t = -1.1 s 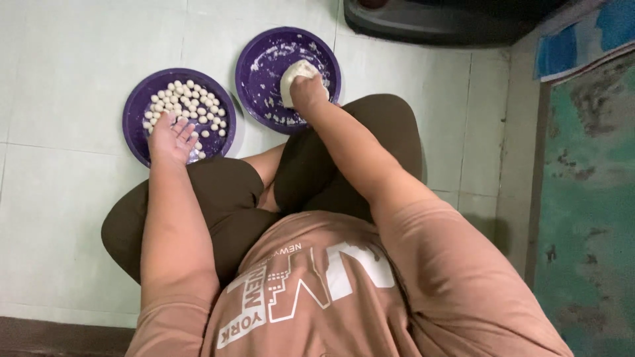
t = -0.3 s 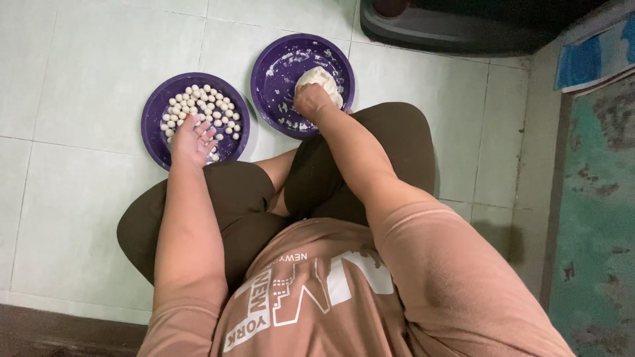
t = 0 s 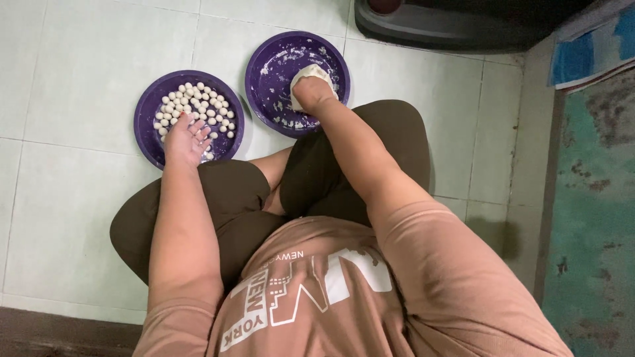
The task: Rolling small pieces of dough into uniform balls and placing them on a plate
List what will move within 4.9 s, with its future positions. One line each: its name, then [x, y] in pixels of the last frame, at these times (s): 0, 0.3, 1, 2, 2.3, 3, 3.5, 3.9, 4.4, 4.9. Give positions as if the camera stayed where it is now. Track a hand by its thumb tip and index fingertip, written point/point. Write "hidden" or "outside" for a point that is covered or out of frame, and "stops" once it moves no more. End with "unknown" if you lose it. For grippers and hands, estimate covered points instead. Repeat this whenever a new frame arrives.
small piece of white dough: hidden hidden [266, 138] [266, 143] [263, 137] [264, 140] [265, 145] [267, 149] [250, 133] [253, 133]
left hand: [187, 113]/[193, 117] [184, 115]/[193, 118] [248, 137]/[249, 128] [264, 146]/[263, 135] [270, 148]/[257, 127] [262, 138]/[264, 134] [266, 143]/[250, 122] [265, 146]/[256, 123] [253, 136]/[248, 123] [252, 130]/[250, 123]
right hand: [301, 92]/[305, 95] [306, 92]/[311, 92] [268, 146]/[265, 132] [264, 139]/[266, 136] [265, 137]/[266, 130] [261, 148]/[260, 138] [261, 154]/[257, 141] [266, 147]/[265, 144] [303, 105]/[305, 90] [267, 134]/[255, 115]

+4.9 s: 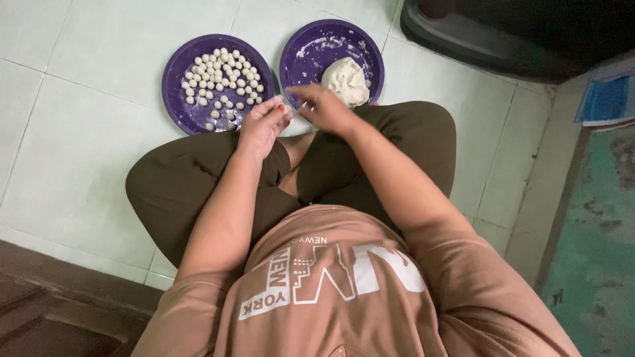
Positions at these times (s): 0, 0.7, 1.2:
small piece of white dough: [284, 108] [264, 124] hidden
left hand: [284, 104]/[282, 97] [251, 97]/[270, 88] [259, 111]/[277, 97]
right hand: [300, 110]/[292, 89] [267, 135]/[263, 120] [274, 140]/[257, 107]

